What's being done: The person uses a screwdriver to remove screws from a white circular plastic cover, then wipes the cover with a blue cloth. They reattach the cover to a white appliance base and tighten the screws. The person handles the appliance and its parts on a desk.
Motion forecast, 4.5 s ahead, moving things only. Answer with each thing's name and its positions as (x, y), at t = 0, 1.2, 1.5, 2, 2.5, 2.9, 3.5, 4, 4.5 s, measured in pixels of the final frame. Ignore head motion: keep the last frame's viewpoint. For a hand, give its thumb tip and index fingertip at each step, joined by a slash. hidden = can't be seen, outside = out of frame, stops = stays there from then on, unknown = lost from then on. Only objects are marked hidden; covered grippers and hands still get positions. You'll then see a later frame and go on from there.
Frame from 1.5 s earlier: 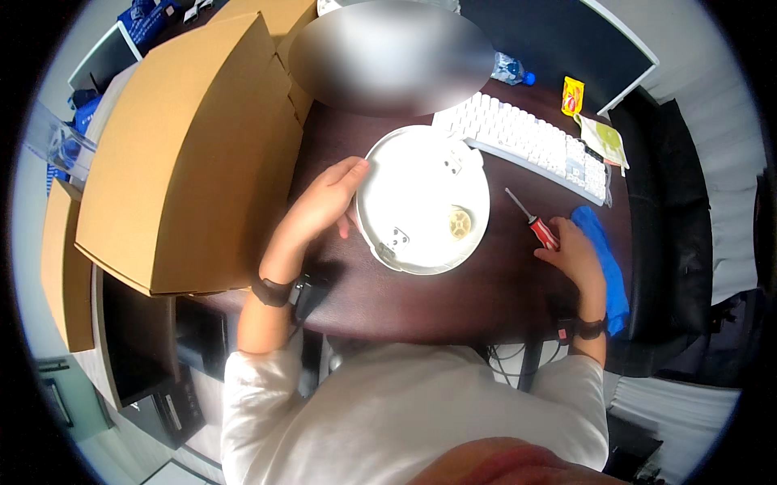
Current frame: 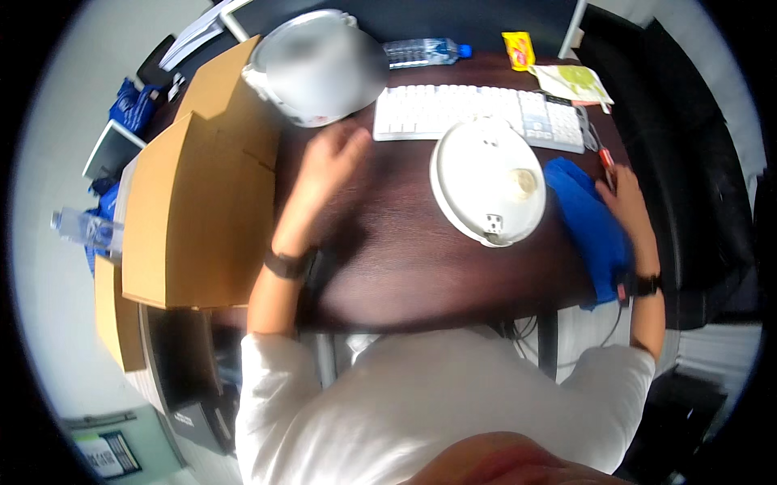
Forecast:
white circular plastic cover: (488, 182) (488, 182) (485, 179) (547, 191) (542, 181) (496, 190) stops
blue cloth: (590, 227) (476, 259) (493, 262) (536, 264) (540, 258) (542, 246) (526, 218) (379, 240) (339, 202)
white rice cooker with metal inner lid: (316, 68) (308, 79) (306, 79) (303, 93) (300, 145) (308, 169) (293, 211) (312, 203) (309, 199)
left hand: (363, 134)/(355, 131) (304, 70)/(286, 61) (305, 88)/(287, 66) (321, 98)/(300, 79) (335, 165)/(313, 146) (355, 242)/(333, 211) (288, 273)/(251, 226) (308, 242)/(265, 194) (290, 241)/(269, 196)
right hand: (600, 185)/(609, 171) (469, 283)/(453, 255) (469, 284)/(459, 264) (534, 276)/(526, 252) (550, 258)/(540, 232) (561, 240)/(549, 209) (547, 161)/(536, 119) (353, 192)/(340, 161) (363, 218)/(338, 194)

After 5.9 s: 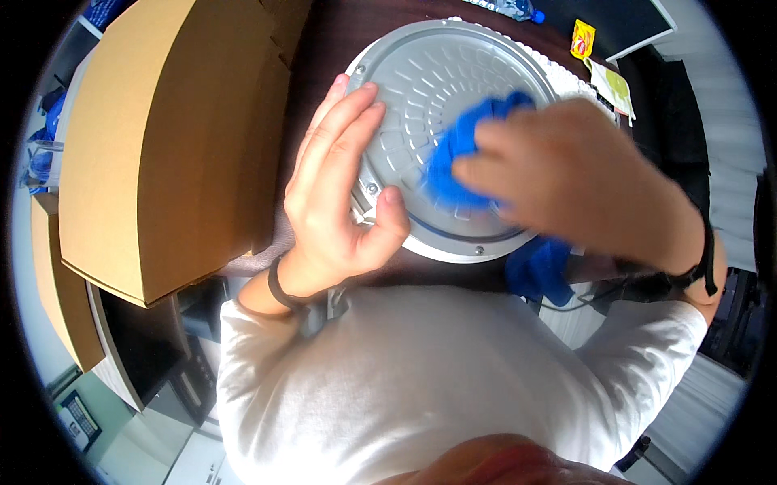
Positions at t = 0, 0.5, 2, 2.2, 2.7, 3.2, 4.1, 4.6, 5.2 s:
blue cloth: (467, 158) (600, 103) (519, 99) (517, 96) (520, 102) (521, 95) (531, 119) (522, 101) (484, 100)
left hand: (387, 179)/(379, 108) (388, 179)/(381, 111) (395, 178)/(386, 118) (394, 179)/(387, 122) (392, 183)/(382, 124) (392, 182)/(385, 125) (396, 181)/(389, 123) (386, 179)/(386, 119) (373, 184)/(346, 100)
right hand: (519, 190)/(490, 159) (625, 67)/(622, 63) (503, 187)/(489, 162) (503, 192)/(486, 169) (507, 181)/(493, 155) (508, 185)/(492, 165) (510, 207)/(498, 184) (520, 158)/(513, 129) (445, 201)/(419, 179)

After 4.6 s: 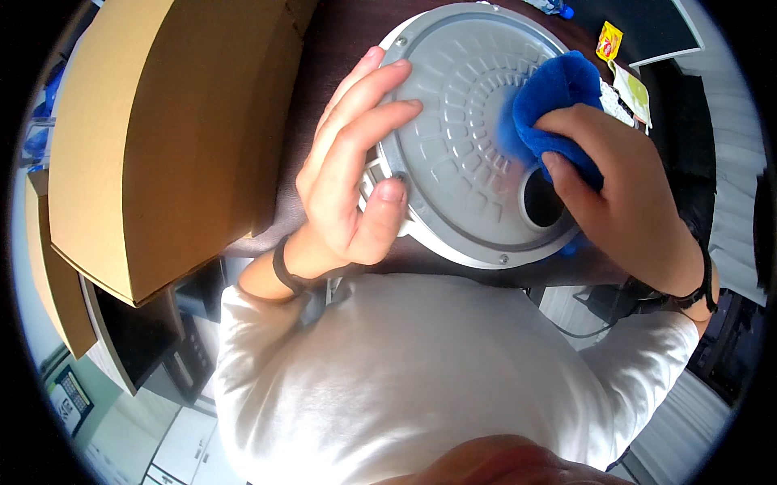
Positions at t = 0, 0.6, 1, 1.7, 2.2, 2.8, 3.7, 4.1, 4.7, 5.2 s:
blue cloth: (556, 99) (516, 95) (525, 118) (590, 141) (595, 136) (561, 130) (586, 127) (594, 140) (576, 171) (567, 170)
white rice cooker with metal inner lid: (482, 135) (474, 132) (470, 136) (487, 144) (499, 142) (495, 142) (501, 148) (500, 146) (501, 148) (496, 152)
left hand: (402, 173)/(406, 104) (387, 177)/(362, 79) (393, 168)/(373, 79) (387, 176)/(397, 121) (386, 180)/(402, 121) (385, 181)/(396, 123) (382, 169)/(397, 115) (384, 169)/(394, 116) (387, 164)/(402, 109) (383, 163)/(401, 108)
right hand: (548, 161)/(543, 129) (464, 200)/(439, 175) (495, 227)/(461, 204) (559, 75)/(548, 56) (570, 197)/(568, 178) (506, 215)/(497, 194) (568, 176)/(562, 161) (583, 218)/(575, 201) (534, 274)/(525, 256) (565, 257)/(557, 248)

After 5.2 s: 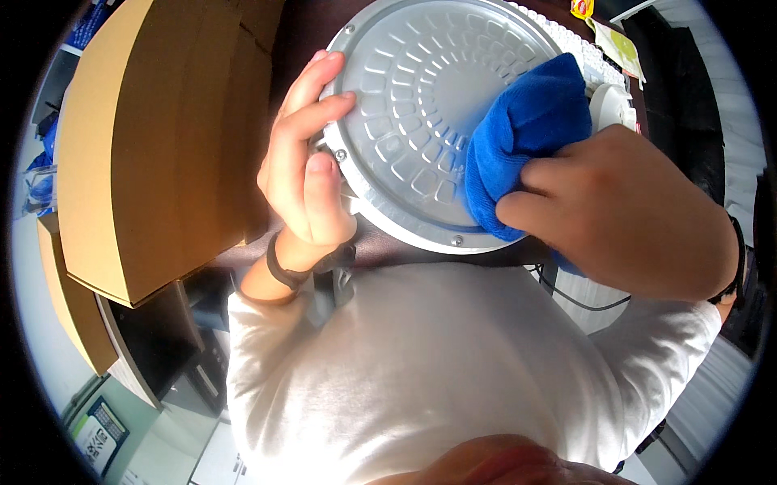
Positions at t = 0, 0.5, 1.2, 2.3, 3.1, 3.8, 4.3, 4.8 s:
red and white handled screwdriver: (645, 143) (645, 143) (645, 143) (645, 143) (645, 143) (645, 143) (644, 141) (675, 164)
blue cloth: (527, 127) (550, 126) (588, 197) (614, 208) (529, 202) stops
white rice cooker with metal inner lid: (444, 122) (449, 124) (449, 125) (462, 122) (457, 120) (460, 120) (437, 115) (422, 108)
left hand: (322, 152)/(342, 97) (322, 154)/(342, 96) (324, 152)/(342, 94) (317, 151)/(339, 99) (320, 153)/(320, 88) (323, 99)/(328, 41) (372, 235)/(280, 101) (370, 240)/(296, 122)
right hand: (548, 229)/(536, 219) (580, 208)/(567, 197) (539, 91)/(539, 78) (655, 176)/(654, 164) (608, 199)/(610, 186) (651, 177)/(652, 175) (632, 160)/(645, 159) (659, 166)/(652, 180)

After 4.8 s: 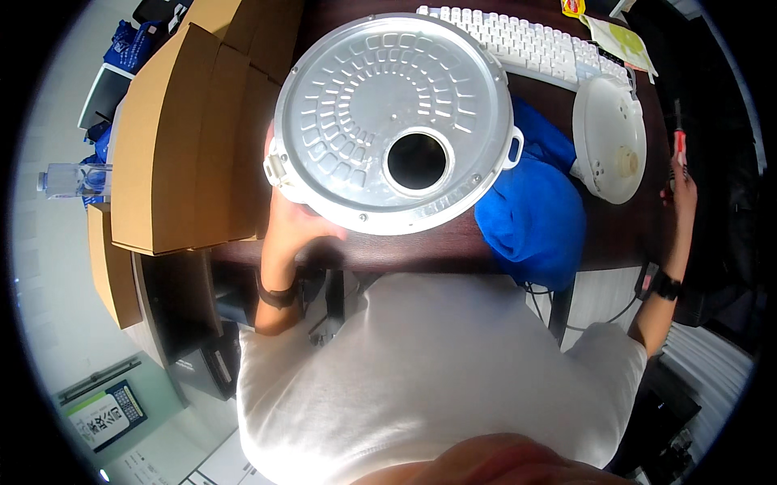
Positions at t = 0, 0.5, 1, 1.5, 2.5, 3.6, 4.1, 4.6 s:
red and white handled screwdriver: (680, 143) (555, 64) outside outside (468, 34) (508, 103) (488, 112) (479, 111)
white rice cooker with metal inner lid: (392, 124) (390, 122) (339, 74) (333, 61) (345, 86) (338, 78) (333, 74) (328, 73)
left hand: (347, 237)/(295, 144) (362, 226)/(285, 119) (345, 168)/(237, 101) (335, 147)/(240, 99) (332, 132)/(273, 94) (382, 78)/(365, 7) (373, 65)/(378, 6) (371, 63)/(374, 6)
right hand: (672, 155)/(668, 173) (546, 116)/(519, 97) (473, 22)/(454, 18) (458, 9)/(441, 7) (449, 80)/(458, 58) (522, 143)/(529, 115) (515, 153)/(524, 118) (512, 156)/(521, 119)

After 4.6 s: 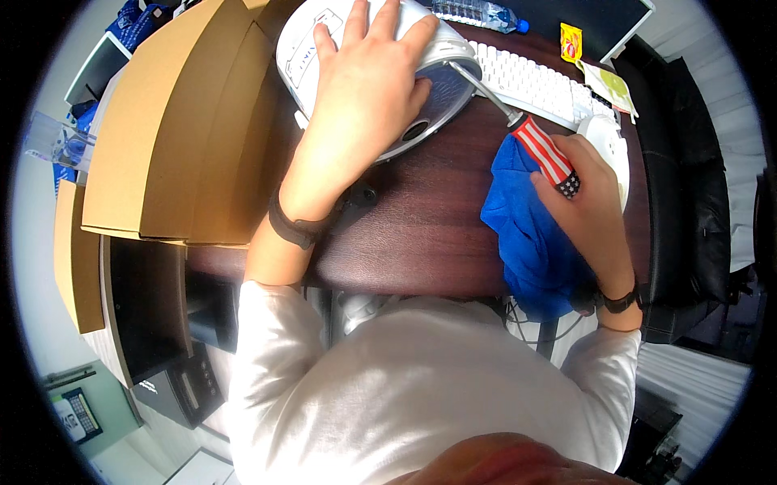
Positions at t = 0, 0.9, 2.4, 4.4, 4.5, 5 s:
right hand: (542, 177)/(552, 145) (541, 181)/(553, 149) (530, 177)/(553, 165) (580, 146)/(535, 161) (579, 151)/(541, 175) (573, 167)/(563, 155)

